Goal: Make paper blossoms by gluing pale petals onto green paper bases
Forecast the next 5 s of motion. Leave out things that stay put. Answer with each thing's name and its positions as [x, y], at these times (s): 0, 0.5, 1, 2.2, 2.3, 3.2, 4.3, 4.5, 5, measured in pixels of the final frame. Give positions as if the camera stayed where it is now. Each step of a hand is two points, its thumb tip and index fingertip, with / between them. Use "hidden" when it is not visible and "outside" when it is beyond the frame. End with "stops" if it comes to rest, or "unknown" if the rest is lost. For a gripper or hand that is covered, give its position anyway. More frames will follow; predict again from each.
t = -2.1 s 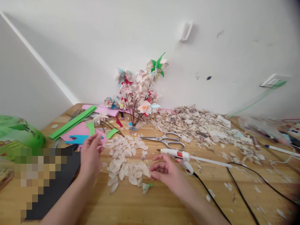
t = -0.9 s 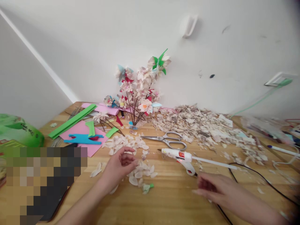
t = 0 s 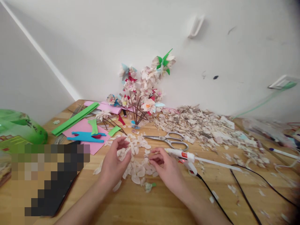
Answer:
pale petal: [128, 149] [143, 162] [143, 165] [147, 166] [146, 165] [143, 162] [143, 160] [142, 159] [140, 157]
left hand: [130, 150]/[126, 139] [144, 161]/[137, 148] [143, 166]/[137, 146] [148, 173]/[145, 153] [148, 166]/[144, 153] [144, 162]/[136, 145] [144, 160]/[134, 146] [143, 158]/[133, 145] [141, 157]/[131, 146]
right hand: [152, 161]/[151, 154] [148, 161]/[152, 156] [146, 165]/[150, 155] [150, 167]/[153, 155] [149, 164]/[154, 155] [146, 163]/[154, 155] [187, 193]/[190, 192] [202, 177]/[205, 174] [176, 161]/[176, 157]

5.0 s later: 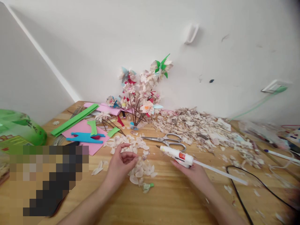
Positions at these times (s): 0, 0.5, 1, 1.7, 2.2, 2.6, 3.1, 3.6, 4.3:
white hot glue gun: [179, 156] [164, 168] [165, 168] [164, 168] [165, 169] [164, 169] [175, 160] [181, 156] [182, 156]
right hand: [173, 161]/[173, 158] [161, 172]/[164, 176] [161, 171]/[167, 177] [161, 171]/[167, 178] [161, 171]/[167, 178] [160, 172]/[166, 177] [171, 164]/[171, 163] [179, 165]/[180, 160] [159, 189]/[152, 186]

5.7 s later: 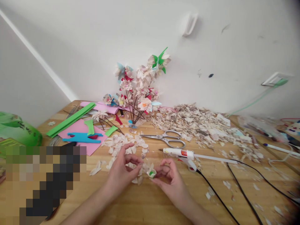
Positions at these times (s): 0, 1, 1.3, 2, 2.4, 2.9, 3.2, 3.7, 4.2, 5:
small blossom with green paper base: [151, 173] [153, 182] [152, 184] [153, 185] [152, 181] [157, 171] [154, 173] [153, 173] [154, 170] [154, 169]
pale petal: [142, 163] [151, 176] hidden hidden hidden hidden hidden hidden hidden hidden
left hand: [142, 163]/[134, 145] [143, 179]/[151, 160] [144, 182]/[158, 169] [144, 184]/[160, 174] [141, 186]/[150, 156] [143, 181]/[148, 151] [139, 184]/[147, 154] [139, 183]/[141, 150] [136, 186]/[144, 152] [133, 166]/[138, 149]
right hand: [152, 178]/[160, 167] [162, 179]/[161, 169] [162, 180]/[156, 172] [161, 180]/[156, 174] [154, 176]/[159, 168] [154, 173]/[160, 165] [152, 177]/[158, 167] [150, 180]/[156, 169] [152, 176]/[159, 163] [157, 172]/[162, 158]

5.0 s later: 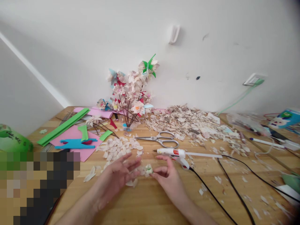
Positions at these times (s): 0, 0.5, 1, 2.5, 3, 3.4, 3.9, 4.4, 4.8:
small blossom with green paper base: [148, 170] [148, 193] stops
left hand: [127, 169]/[132, 152] [77, 134]/[76, 130] [139, 182]/[146, 171] [117, 151]/[117, 145] [113, 162]/[118, 152] [110, 171]/[120, 163] [106, 169]/[119, 164] [108, 165]/[118, 160] [124, 170]/[132, 155]
right hand: [152, 173]/[156, 159] [154, 184]/[142, 168] [163, 184]/[151, 158] [133, 165]/[133, 149] [133, 172]/[129, 151] [138, 162]/[127, 153] [130, 177]/[122, 161] [136, 169]/[127, 157] [130, 166]/[131, 154]

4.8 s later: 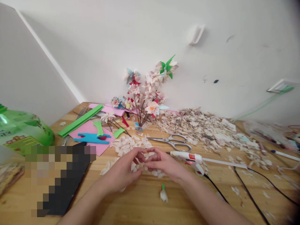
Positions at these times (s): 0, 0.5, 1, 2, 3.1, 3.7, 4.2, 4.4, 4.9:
white hot glue gun: [189, 157] [189, 157] [189, 157] [189, 157] [188, 160] [175, 167] stops
pale petal: [145, 164] [145, 162] [147, 161] [149, 161] [145, 157] stops
left hand: [141, 168]/[148, 154] [143, 163]/[140, 149] [145, 160]/[141, 150] [149, 160]/[140, 148] [147, 157]/[138, 146] stops
right hand: [146, 165]/[146, 153] [148, 165]/[150, 152] [152, 161]/[151, 150] [152, 164]/[157, 154] [181, 168]/[178, 164] [170, 172]/[173, 175] stops

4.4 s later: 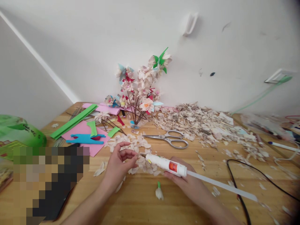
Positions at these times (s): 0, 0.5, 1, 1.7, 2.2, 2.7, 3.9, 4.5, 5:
white hot glue gun: [169, 166] [169, 166] [169, 167] [168, 167] [168, 167] [181, 153] stops
small blossom with green paper base: [159, 192] [159, 192] [159, 192] [159, 192] [159, 192] [159, 192] [155, 183] [155, 191] [154, 189]
pale petal: [139, 155] [139, 155] [139, 155] [139, 156] [139, 156] [138, 155] [140, 158] [151, 179] [149, 172]
left hand: [140, 154]/[130, 144] [139, 154]/[130, 145] [138, 155]/[129, 145] [139, 155]/[129, 145] [139, 155]/[129, 145] [138, 154]/[128, 144] [140, 157]/[131, 146] [147, 180]/[151, 164] [146, 172]/[144, 158]
right hand: [164, 170]/[169, 173] [165, 171]/[168, 174] [165, 172]/[169, 174] [165, 171]/[169, 173] [164, 171]/[168, 173] [178, 160]/[175, 155] [158, 178]/[158, 169] [161, 182]/[157, 172] [165, 184]/[161, 175]

